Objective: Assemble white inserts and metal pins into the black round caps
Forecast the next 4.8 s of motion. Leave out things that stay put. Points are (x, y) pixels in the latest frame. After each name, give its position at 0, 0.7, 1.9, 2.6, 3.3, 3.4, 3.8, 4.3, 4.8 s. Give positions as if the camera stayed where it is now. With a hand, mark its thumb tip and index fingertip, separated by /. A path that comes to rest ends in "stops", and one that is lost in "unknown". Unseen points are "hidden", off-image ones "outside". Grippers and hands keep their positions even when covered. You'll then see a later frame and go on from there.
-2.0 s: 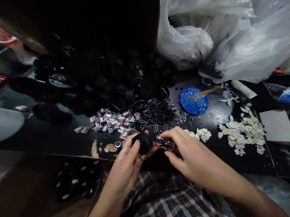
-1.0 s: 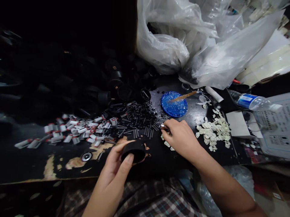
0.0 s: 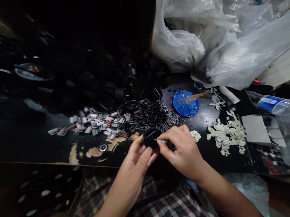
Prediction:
black round cap: (152, 138) (153, 140) (148, 139) (152, 140) (153, 143) (155, 144) (153, 147) hidden hidden
small black-handled metal tool: (167, 143) (164, 149) (172, 138) (163, 157) (167, 159) (166, 160) (165, 163) (158, 152) (157, 147)
left hand: (148, 144)/(145, 133) (154, 148)/(152, 138) (142, 141)/(147, 133) (148, 144)/(146, 136) (150, 149)/(150, 138) (153, 150)/(152, 140) (154, 145)/(148, 143) (42, 185)/(27, 170) (111, 121)/(102, 101)
right hand: (162, 141)/(159, 144) (162, 142)/(159, 146) (167, 139)/(168, 139) (162, 148)/(156, 149) (167, 150)/(158, 152) (167, 150)/(158, 152) (160, 153)/(156, 155) (145, 158)/(137, 162) (141, 150)/(136, 143)

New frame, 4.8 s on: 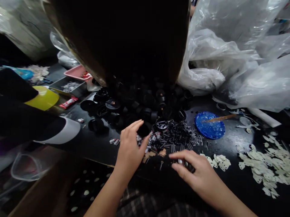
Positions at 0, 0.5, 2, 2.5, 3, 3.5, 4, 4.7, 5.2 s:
black round cap: (144, 129) (154, 157) (108, 127) (119, 131) (121, 155) (152, 157) (143, 154) (149, 154) (154, 163)
small black-handled metal tool: (186, 165) (168, 153) (177, 98) (180, 96) (158, 136) (174, 157) (164, 143) (182, 151) (185, 159)
grey insert with red ring: hidden hidden hidden hidden hidden hidden hidden (164, 153) (172, 158)
left hand: (149, 138)/(146, 123) (154, 165)/(155, 150) (108, 127)/(105, 123) (116, 133)/(115, 127) (119, 157)/(117, 146) (151, 156)/(153, 151) (142, 154)/(143, 147) (147, 154)/(151, 150) (155, 162)/(156, 154)
right hand: (173, 165)/(168, 158) (158, 158)/(158, 156) (172, 96)/(174, 94) (176, 99)/(172, 94) (157, 137)/(157, 137) (164, 157)/(161, 155) (165, 145)/(163, 144) (168, 150)/(167, 150) (175, 160)/(178, 159)

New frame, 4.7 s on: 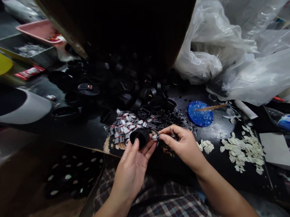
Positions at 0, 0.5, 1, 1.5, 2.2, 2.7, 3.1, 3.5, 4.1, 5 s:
black round cap: (140, 138) (145, 147) (151, 142) (156, 137) (169, 138) (167, 157) (154, 145) (153, 139) (158, 146) (161, 150)
small black-handled metal tool: (174, 136) (176, 143) (206, 114) (211, 118) (197, 136) (190, 150) (169, 132) (174, 141) (181, 144) (176, 156)
grey insert with red ring: (155, 137) (164, 142) (200, 113) (197, 113) (179, 134) hidden hidden hidden hidden hidden
left hand: (138, 138)/(142, 134) (145, 146)/(146, 138) unknown
right hand: (161, 134)/(159, 134) (166, 144)/(169, 143) (202, 111)/(201, 112) (200, 114)/(200, 116) (181, 134)/(181, 136) (175, 156)/(176, 159) (169, 132)/(170, 133) (166, 139)/(168, 139) (170, 143)/(169, 141) (174, 153)/(169, 151)

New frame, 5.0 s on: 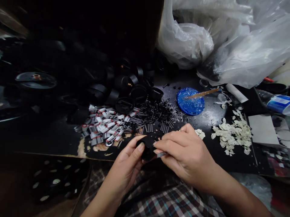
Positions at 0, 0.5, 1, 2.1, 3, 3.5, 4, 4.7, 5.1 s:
black round cap: (146, 148) (143, 146) (153, 144) (161, 138) (156, 135) (151, 132) (158, 137) (63, 181) hidden
black round cap: hidden hidden hidden hidden hidden hidden hidden (69, 115) (44, 119)
small black-handled metal tool: (162, 154) (164, 148) (190, 128) (175, 143) (183, 132) (172, 147) (168, 149) (167, 151) (153, 150)
left hand: (145, 142)/(149, 138) (141, 142)/(143, 137) (153, 143)/(150, 134) (158, 143)/(156, 134) (153, 137)/(156, 131) (148, 136)/(152, 130) (157, 144)/(154, 135) (71, 183)/(61, 174) (81, 117)/(68, 105)
right hand: (159, 150)/(153, 149) (162, 154)/(155, 148) (186, 128)/(187, 132) (169, 138)/(165, 141) (179, 132)/(179, 133) (166, 143)/(162, 144) (166, 143)/(161, 145) (153, 153)/(149, 155) (146, 150)/(142, 156)

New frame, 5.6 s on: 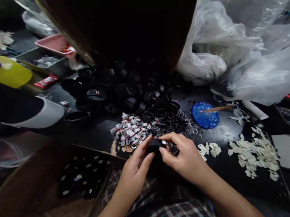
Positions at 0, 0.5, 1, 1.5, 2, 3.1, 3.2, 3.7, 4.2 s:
black round cap: (155, 146) (130, 138) (135, 141) (135, 142) (140, 135) (172, 143) (174, 144) (172, 142) (175, 138)
small black-handled metal tool: (171, 147) (151, 133) (157, 133) (156, 131) (165, 133) (214, 129) (217, 121) (207, 115) (206, 133)
grey insert with red ring: hidden hidden hidden hidden hidden (201, 124) (209, 118) (203, 115) (186, 131)
left hand: (154, 153)/(153, 139) (130, 138)/(129, 132) (135, 140)/(135, 132) (136, 142)/(135, 135) (141, 136)/(142, 131) unknown
right hand: (162, 149)/(159, 144) (151, 132)/(152, 132) (156, 135)/(157, 134) (157, 133)/(155, 132) (159, 134)/(160, 133) (200, 126)/(201, 127) (210, 118)/(210, 119) (206, 114)/(206, 114) (192, 129)/(192, 132)

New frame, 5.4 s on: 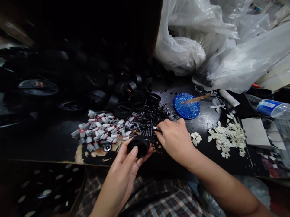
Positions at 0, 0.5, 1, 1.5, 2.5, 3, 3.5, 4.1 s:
black round cap: (138, 146) (136, 143) (142, 149) (147, 156) (141, 166) (149, 146) (149, 146) (148, 141)
small black-handled metal tool: (157, 129) (163, 145) (168, 146) (170, 145) (165, 162) (176, 125) (185, 126) (165, 144)
left hand: (136, 145)/(139, 137) (136, 141)/(139, 136) (140, 147)/(142, 141) (146, 147)/(150, 144) (140, 159)/(141, 150) (150, 144)/(148, 136) (151, 143)/(148, 136) (151, 139)/(149, 132)
right hand: (157, 130)/(159, 130) (154, 144)/(150, 140) (155, 146)/(154, 145) (152, 155)/(157, 152) (161, 165)/(155, 169) (176, 125)/(176, 126) (181, 127)/(181, 129) (163, 142)/(162, 142)

